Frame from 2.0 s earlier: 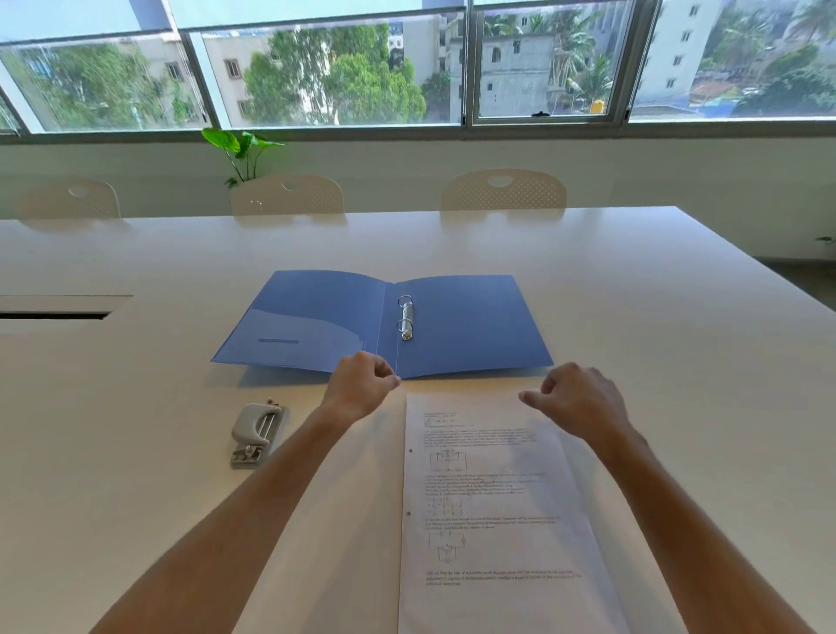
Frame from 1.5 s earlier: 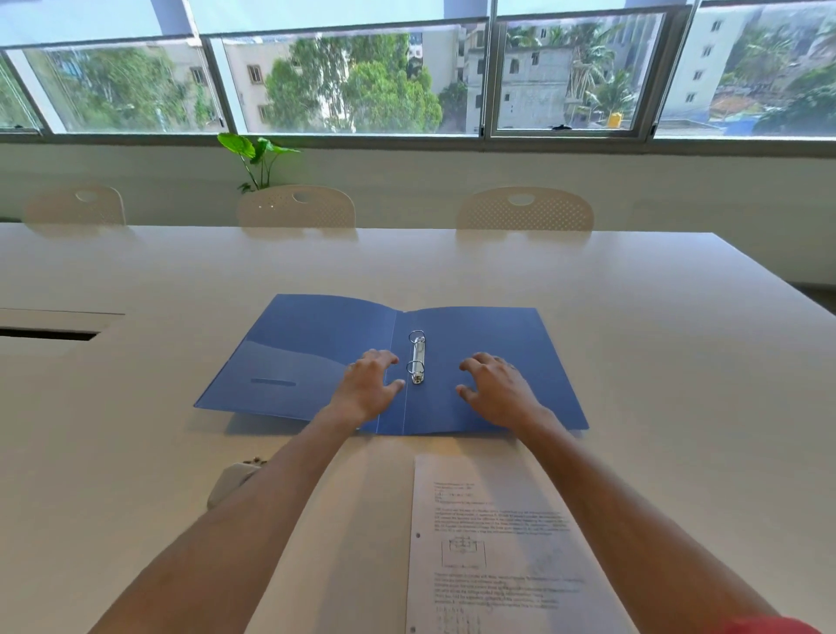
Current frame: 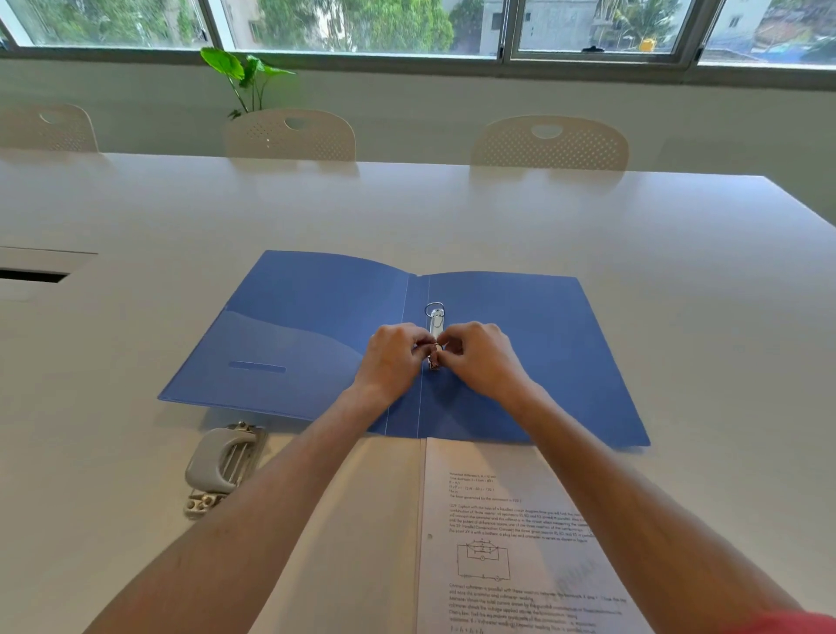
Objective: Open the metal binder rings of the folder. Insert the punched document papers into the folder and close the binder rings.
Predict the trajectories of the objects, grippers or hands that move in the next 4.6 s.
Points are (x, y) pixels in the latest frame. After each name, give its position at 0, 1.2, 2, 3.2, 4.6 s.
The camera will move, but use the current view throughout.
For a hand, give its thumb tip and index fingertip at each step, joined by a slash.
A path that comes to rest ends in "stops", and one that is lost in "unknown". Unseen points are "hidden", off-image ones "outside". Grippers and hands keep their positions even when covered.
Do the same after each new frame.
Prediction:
stack of punched printed papers: (525, 569) (525, 569) (525, 569) (548, 592) (535, 436)
left hand: (430, 342)/(433, 343) (414, 348)/(421, 353) (405, 363)/(397, 349) (465, 529)/(424, 465) (460, 433)/(471, 420)
right hand: (435, 352)/(435, 350) (454, 351)/(451, 354) (510, 358)/(513, 357) (581, 487)/(592, 460) (618, 469)/(634, 444)

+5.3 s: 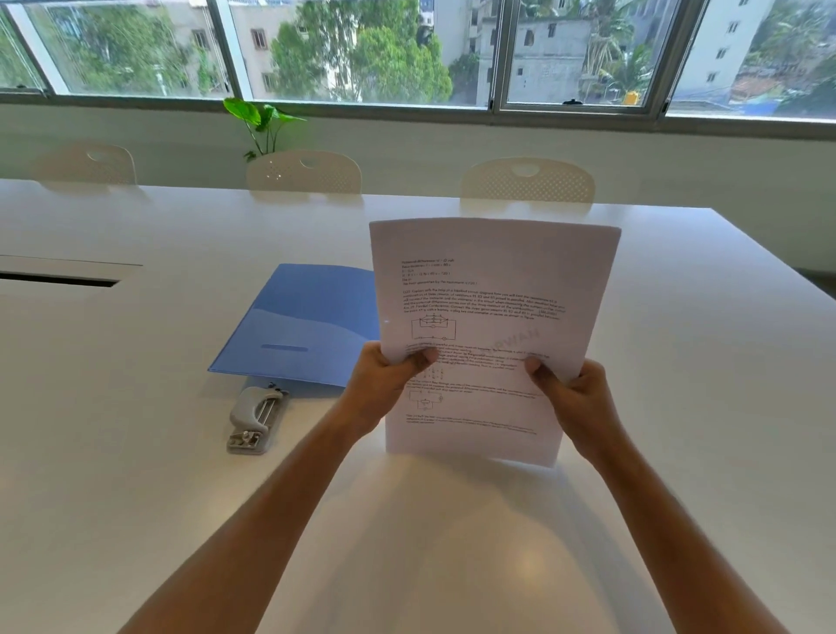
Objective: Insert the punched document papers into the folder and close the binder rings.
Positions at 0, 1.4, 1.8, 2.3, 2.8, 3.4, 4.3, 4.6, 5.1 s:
stack of punched printed papers: (485, 345) (490, 294) (484, 291) (482, 289) (490, 291) (493, 291) (490, 289) (489, 284) (500, 295)
left hand: (433, 350)/(437, 336) (421, 318)/(421, 316) (422, 323)/(425, 322) (426, 324)/(427, 324) (430, 334)/(433, 330) (412, 281)/(415, 282) (425, 299)/(426, 294) stops
right hand: (527, 358)/(522, 356) (515, 276)/(516, 281) (504, 269)/(507, 274) (503, 268)/(505, 271) (510, 272)/(513, 274) (510, 267)/(513, 272) (505, 259)/(510, 263) (503, 256)/(508, 259) (515, 270)/(518, 271)

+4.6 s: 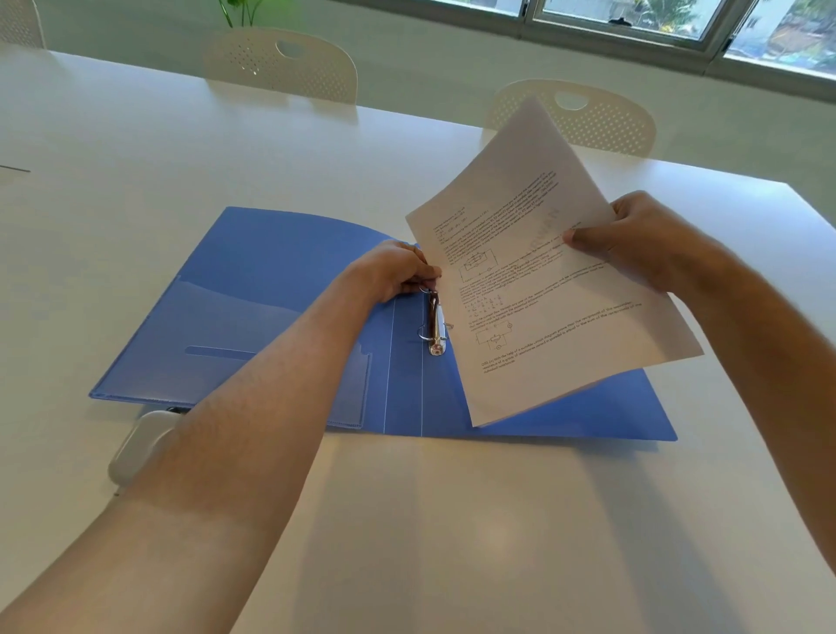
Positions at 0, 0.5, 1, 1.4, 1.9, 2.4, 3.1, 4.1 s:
blue ring binder folder: (406, 335) (406, 335) (406, 335) (406, 335) (406, 335) (406, 335) (413, 329) (425, 326)
stack of punched printed papers: (538, 275) (548, 289) (538, 333) (529, 343) (525, 343) (527, 342) (530, 348) (530, 348)
left hand: (436, 278)/(439, 268) (441, 280)/(442, 272) (427, 267)/(426, 268) (447, 311)/(430, 311) (432, 331)/(427, 319) (495, 438)/(449, 385) (425, 330)/(417, 322) (428, 335)/(439, 339)
right hand: (570, 236)/(578, 242) (580, 256)/(584, 258) (577, 314)/(573, 314) (568, 333)/(574, 335) (460, 332)/(456, 292) (462, 333)/(458, 298) (460, 322)/(455, 320) (465, 333)/(458, 336)

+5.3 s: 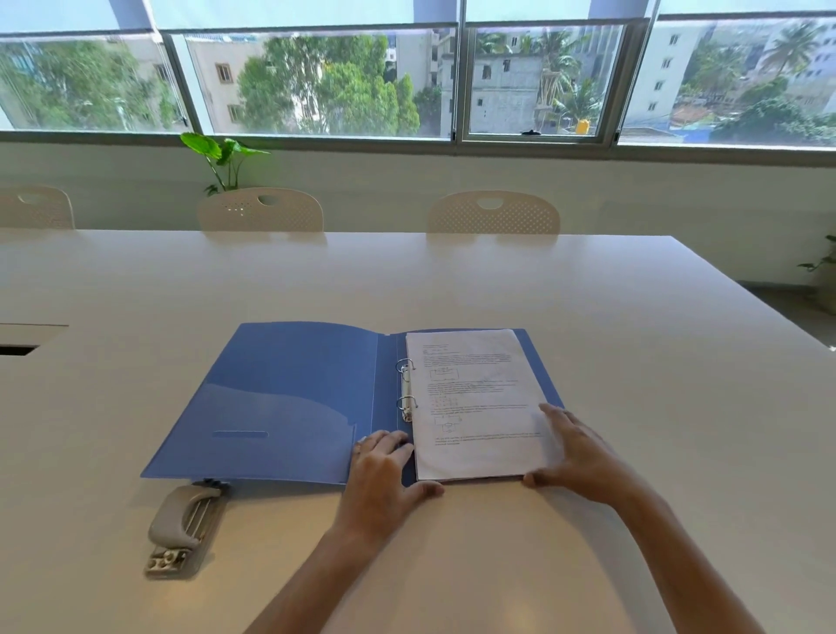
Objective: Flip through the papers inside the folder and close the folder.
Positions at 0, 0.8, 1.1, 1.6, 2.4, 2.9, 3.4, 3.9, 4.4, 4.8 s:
stack of punched printed papers: (477, 401) (477, 401) (477, 399) (425, 389) (411, 398) stops
left hand: (449, 484)/(416, 446) (457, 469)/(440, 440) (420, 392)/(427, 408) (346, 366)/(343, 347) (305, 367)/(301, 339) (305, 361)/(314, 352) (322, 303)/(338, 351) (316, 356)/(309, 360) (304, 352)/(296, 355) (312, 350)/(305, 352)
right hand: (518, 481)/(543, 400) (493, 458)/(552, 426) (463, 443)/(476, 395) (412, 445)/(448, 396) (474, 442)/(551, 428) (476, 441)/(542, 424) (364, 421)/(397, 366) (448, 423)/(498, 399) (466, 440)/(539, 425) (468, 438)/(528, 404)

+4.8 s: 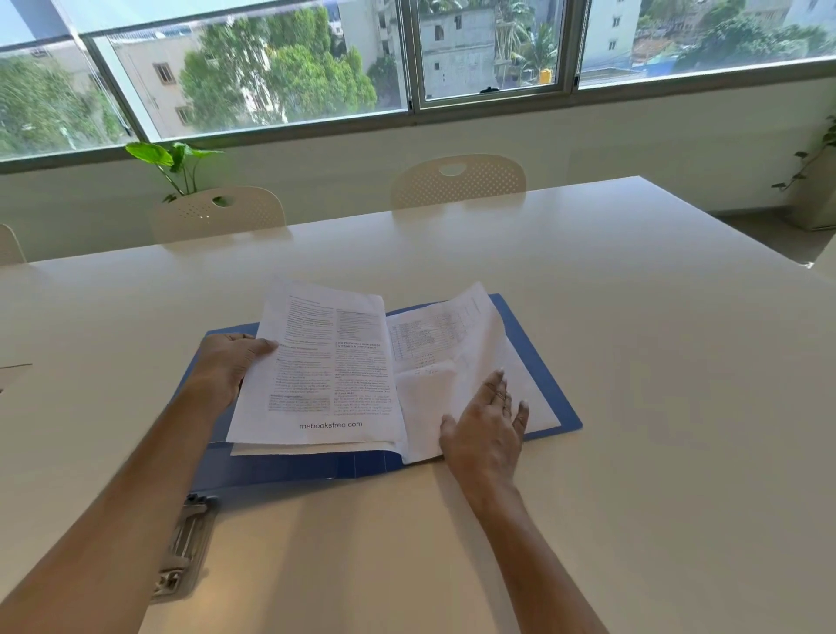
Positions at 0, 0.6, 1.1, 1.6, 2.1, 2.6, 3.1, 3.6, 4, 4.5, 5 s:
stack of punched printed papers: (393, 376) (398, 372) (398, 374) (396, 375) (390, 381) (392, 380) (324, 368) (320, 369) (319, 354) (319, 351) (378, 375)
left hand: (278, 350)/(271, 353) (284, 347)/(269, 323) (289, 347)/(287, 331) (312, 343)/(296, 326) (278, 355)/(282, 322) (278, 356)/(289, 333) (281, 304)/(291, 331) (280, 351)/(264, 320) (289, 328)/(271, 313) (318, 323)/(325, 314) (387, 256)/(390, 284)
right hand: (450, 413)/(506, 369) (375, 410)/(380, 341) (402, 396)/(405, 366) (301, 419)/(311, 385) (462, 403)/(533, 382) (476, 412)/(516, 381) (345, 403)/(352, 355) (279, 436)/(336, 341) (344, 419)/(339, 377) (345, 325)/(368, 320) (430, 240)/(435, 291)

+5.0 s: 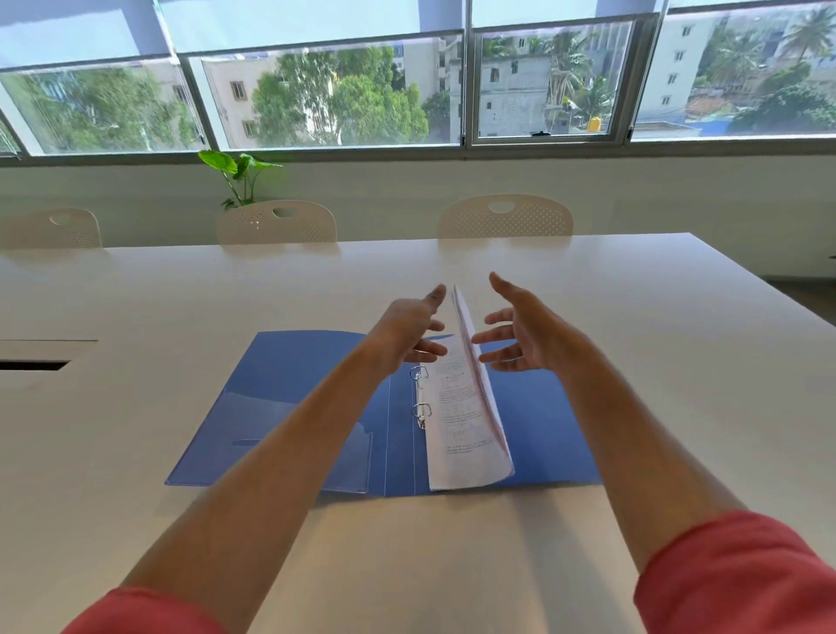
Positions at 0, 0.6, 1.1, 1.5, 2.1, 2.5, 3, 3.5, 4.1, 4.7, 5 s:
blue ring binder folder: (402, 410) (403, 414) (405, 408) (407, 405) (503, 374) (514, 390) (522, 404) (514, 406) (460, 353) (380, 335) (374, 339)
stack of punched printed papers: (464, 403) (501, 404) (514, 423) (514, 423) (514, 423) (514, 423) (565, 481) (549, 493) (462, 447) (349, 377) (345, 381)
left hand: (445, 286)/(441, 312) (227, 407)/(208, 411) (229, 340)/(231, 342) (317, 266)/(322, 266) (554, 299)/(537, 306) (585, 361)/(578, 356) (480, 362)/(470, 335) (461, 401)/(448, 400) (399, 348)/(394, 347) (330, 346)/(331, 344) (325, 352)/(324, 348)
right hand: (487, 276)/(482, 324) (548, 376)/(553, 372) (548, 385)/(553, 386) (546, 382)/(561, 393) (579, 339)/(570, 379) (607, 342)/(581, 393) (564, 404)/(579, 406) (571, 407)/(577, 409) (528, 369)/(521, 375) (450, 352)/(448, 356) (443, 355)/(442, 360)

